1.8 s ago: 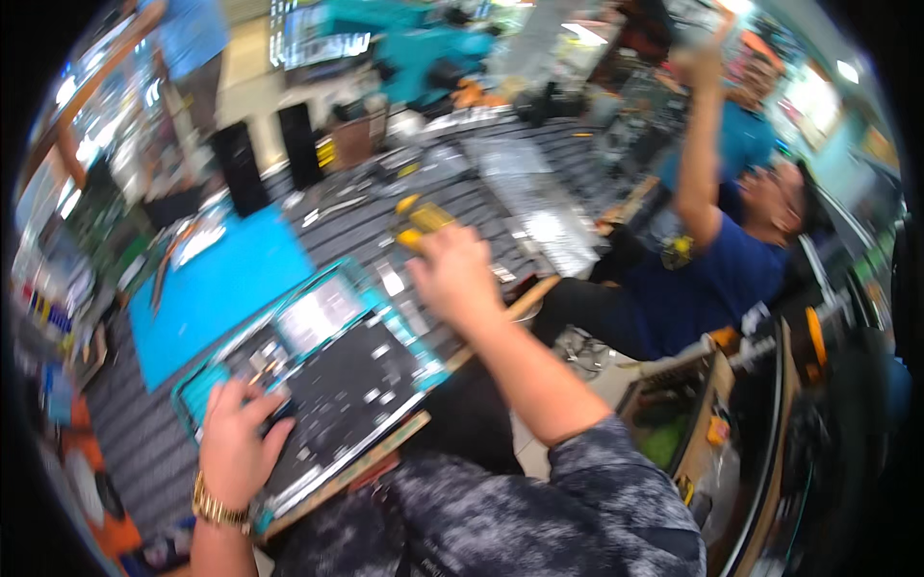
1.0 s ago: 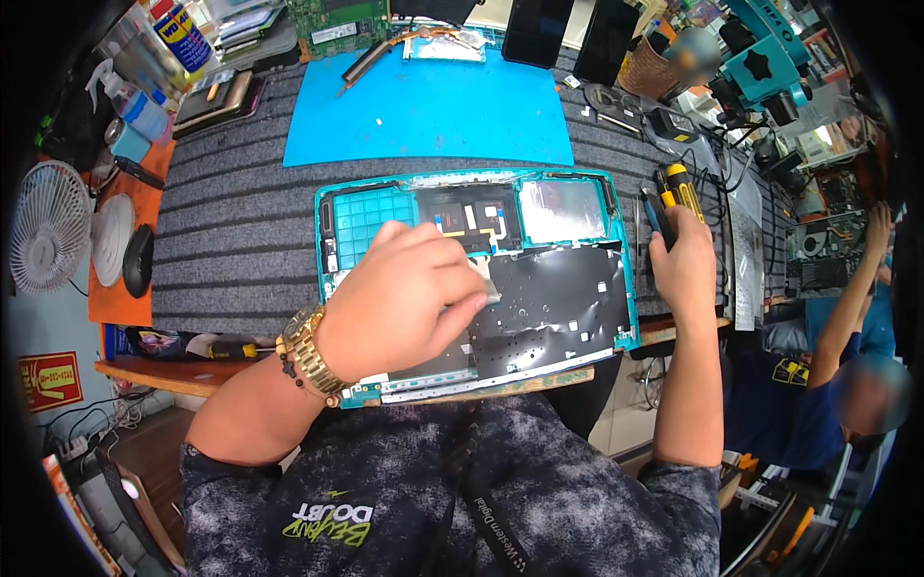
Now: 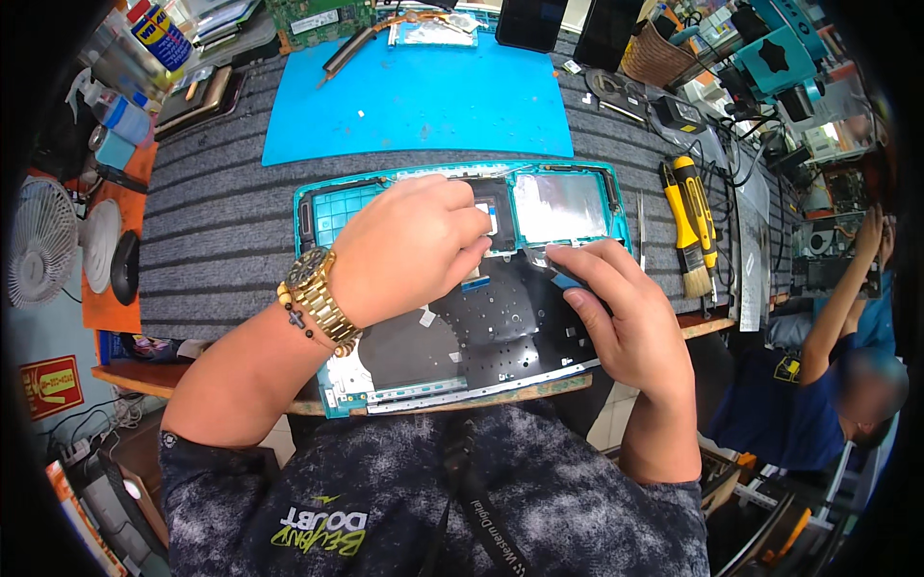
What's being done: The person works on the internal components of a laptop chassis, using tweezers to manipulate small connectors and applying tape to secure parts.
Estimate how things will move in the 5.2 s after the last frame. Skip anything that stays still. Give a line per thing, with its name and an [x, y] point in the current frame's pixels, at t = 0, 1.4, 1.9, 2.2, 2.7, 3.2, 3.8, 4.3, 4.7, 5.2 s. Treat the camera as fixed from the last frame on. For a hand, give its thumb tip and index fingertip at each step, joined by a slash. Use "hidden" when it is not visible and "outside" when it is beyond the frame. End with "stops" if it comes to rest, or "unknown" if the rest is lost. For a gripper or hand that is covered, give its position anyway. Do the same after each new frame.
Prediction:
blue and black utility knife: [572, 287] [556, 290] [555, 291] [555, 288] [557, 281] [557, 283] [557, 281] [572, 239] [570, 269] [571, 275]
left hand: [474, 248]/[477, 230] [474, 252]/[481, 229] [476, 288]/[490, 218] [477, 288]/[489, 209] [479, 290]/[494, 206] stops
right hand: [570, 294]/[552, 253] [552, 298]/[521, 264] [550, 297]/[522, 264] [541, 294]/[523, 265] [550, 290]/[526, 263] [537, 293]/[521, 266] [533, 291]/[519, 265] [547, 259]/[523, 245] [546, 278]/[524, 259] [546, 281]/[528, 262]

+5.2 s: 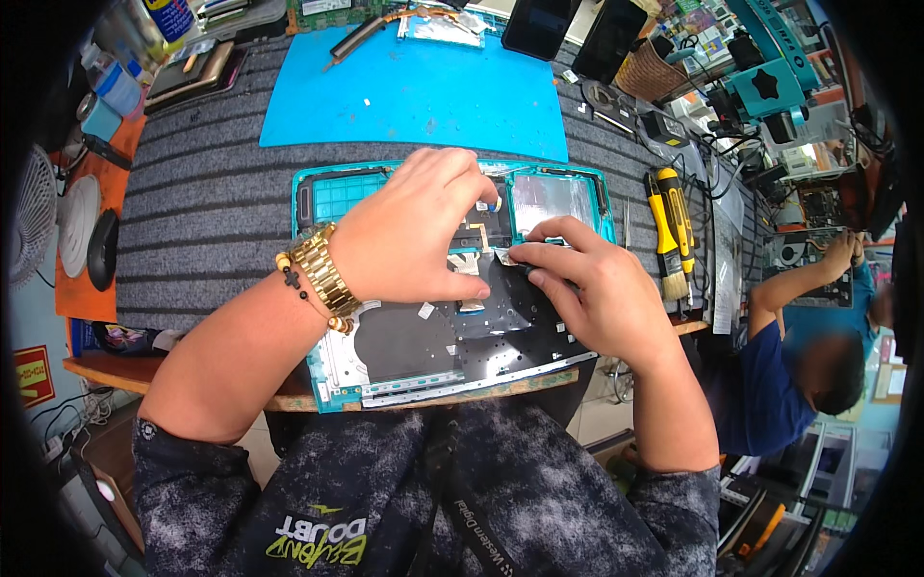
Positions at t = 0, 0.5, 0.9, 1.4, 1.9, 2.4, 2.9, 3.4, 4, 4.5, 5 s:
blue and black utility knife: [562, 274] [560, 275] [560, 276] [556, 278] [571, 263] [581, 230] [566, 271] [566, 270] [561, 277] [554, 274] [568, 258]

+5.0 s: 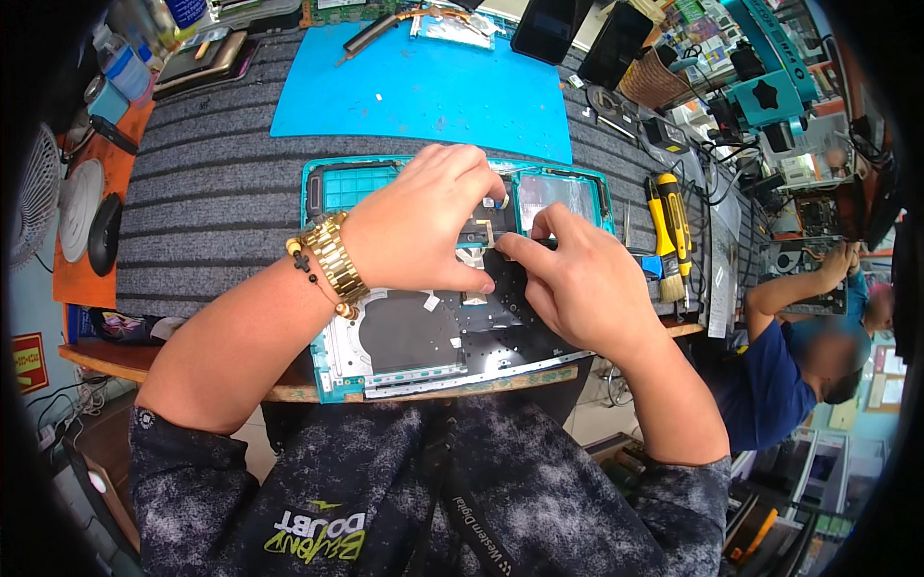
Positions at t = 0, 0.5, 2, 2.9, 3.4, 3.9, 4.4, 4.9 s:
blue and black utility knife: [570, 257] [576, 258] [655, 203] [645, 243] [654, 237] [607, 256] [566, 231] [564, 232]
left hand: [477, 280]/[498, 196] [478, 281]/[497, 197] [479, 283]/[494, 201] [468, 277]/[485, 202] [466, 278]/[482, 203] [462, 280]/[479, 198] [478, 280]/[491, 200] [477, 279]/[492, 200]
right hand: [530, 280]/[509, 246] [557, 257]/[530, 226] [638, 199]/[646, 170] [637, 243]/[649, 212] [646, 233]/[656, 210] [577, 252]/[586, 218] [526, 223]/[553, 216] [523, 223]/[549, 217]

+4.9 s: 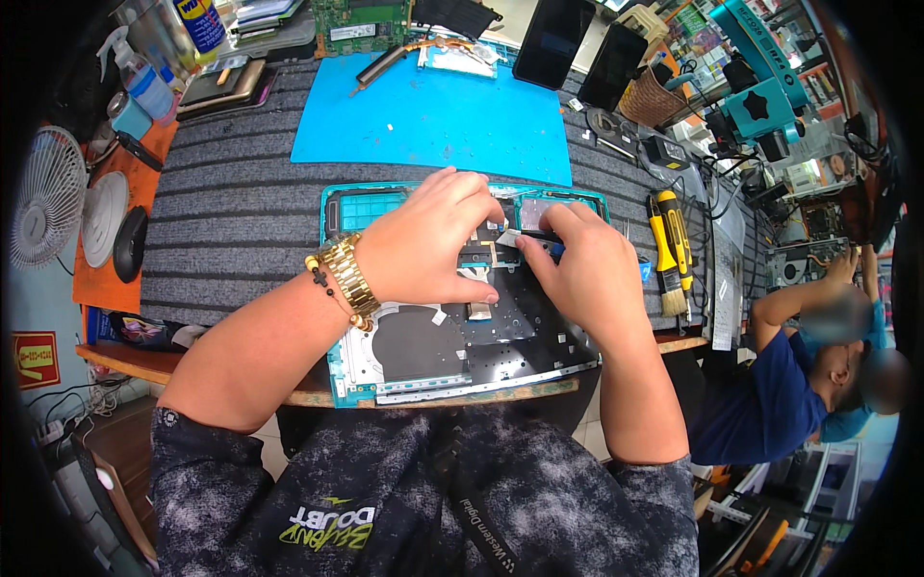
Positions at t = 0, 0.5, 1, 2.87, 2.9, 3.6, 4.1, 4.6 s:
blue and black utility knife: [564, 251] [564, 254] [564, 253] [564, 257] [564, 258] [563, 280] [565, 286] [561, 329]
left hand: [484, 296]/[497, 222] [483, 295]/[494, 221] [484, 296]/[494, 221] [490, 258]/[490, 216] [490, 261]/[489, 218] [493, 283]/[493, 218] [485, 298]/[496, 218] [477, 285]/[496, 218]
right hand: [526, 243]/[550, 237] [524, 246]/[548, 241] [524, 247]/[547, 240] [523, 258]/[547, 246] [522, 261]/[547, 249] [527, 283]/[547, 267] [527, 289]/[547, 271] [517, 361]/[515, 283]

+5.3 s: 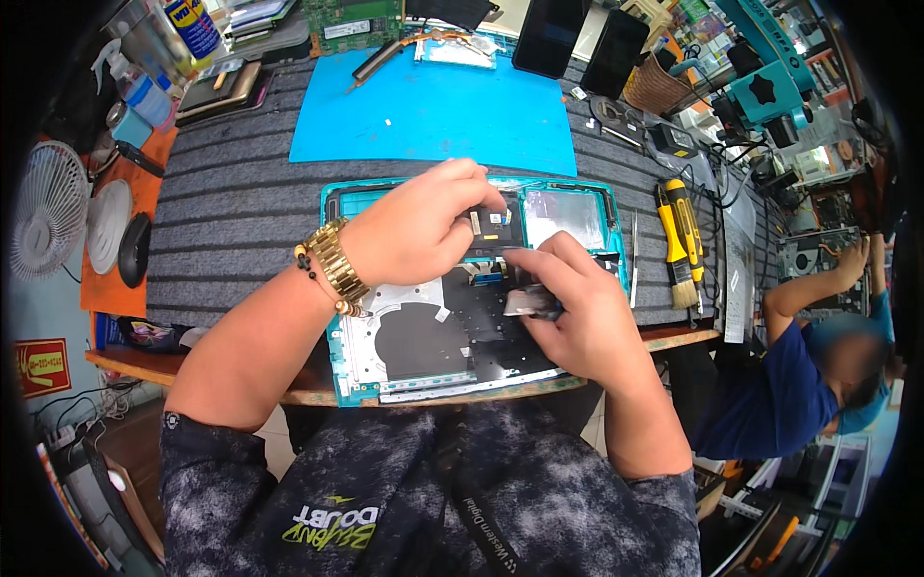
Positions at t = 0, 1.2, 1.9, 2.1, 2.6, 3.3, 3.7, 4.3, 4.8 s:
teal laptop chassis: [475, 286] [473, 283] [473, 283] [473, 283] [475, 282] [481, 281] [477, 269] [458, 240] [488, 257]
blue and black utility knife: [560, 309] [542, 341] [525, 339] [522, 341] [530, 346] [643, 261] [633, 263] [622, 251] [629, 251]
left hand: [460, 223]/[492, 209] [411, 220]/[427, 206] [376, 238]/[370, 229] [370, 233]/[361, 220] [339, 257]/[356, 180] [304, 301]/[348, 181] [295, 285]/[341, 179] [285, 255]/[306, 155] [310, 278]/[328, 172]
right hand: [530, 317]/[515, 268] [536, 355]/[501, 299] [510, 348]/[495, 311] [507, 351]/[489, 313] [515, 356]/[491, 311] [628, 256]/[639, 247] [615, 254]/[636, 243] [604, 239]/[626, 229] [613, 232]/[630, 221]

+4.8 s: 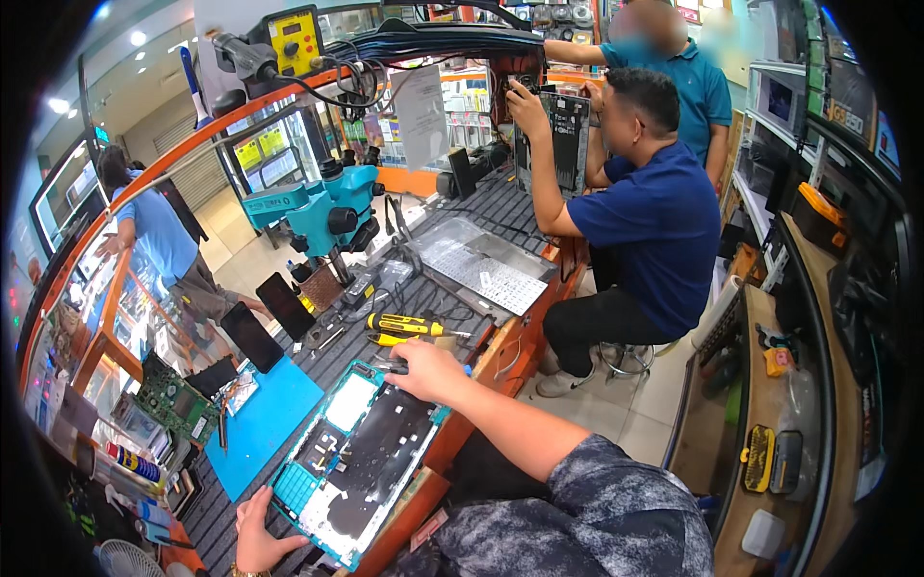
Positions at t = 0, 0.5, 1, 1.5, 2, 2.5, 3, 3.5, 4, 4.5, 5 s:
teal laptop chassis: [357, 462] [369, 451] [380, 453] stops
blue and black utility knife: [413, 369] [422, 353] [397, 426] [417, 371] [465, 316] [466, 332] [385, 464] [368, 471] stops
left hand: [307, 547]/[264, 494] [320, 524]/[282, 480] [333, 501]/[296, 472] [330, 505]/[293, 472] [325, 512]/[287, 474] [325, 509]/[288, 472] [329, 495]/[293, 464] [320, 486]/[295, 463] [313, 483]/[295, 461] [346, 495]/[294, 460] [356, 496]/[293, 457]
right hand: [388, 378]/[394, 357] [411, 370]/[398, 345] [400, 440]/[373, 419] [396, 354]/[396, 335] [458, 263]/[466, 302] [455, 296]/[469, 327] [390, 470]/[367, 462] [369, 481]/[344, 479] [368, 480]/[348, 476] stops

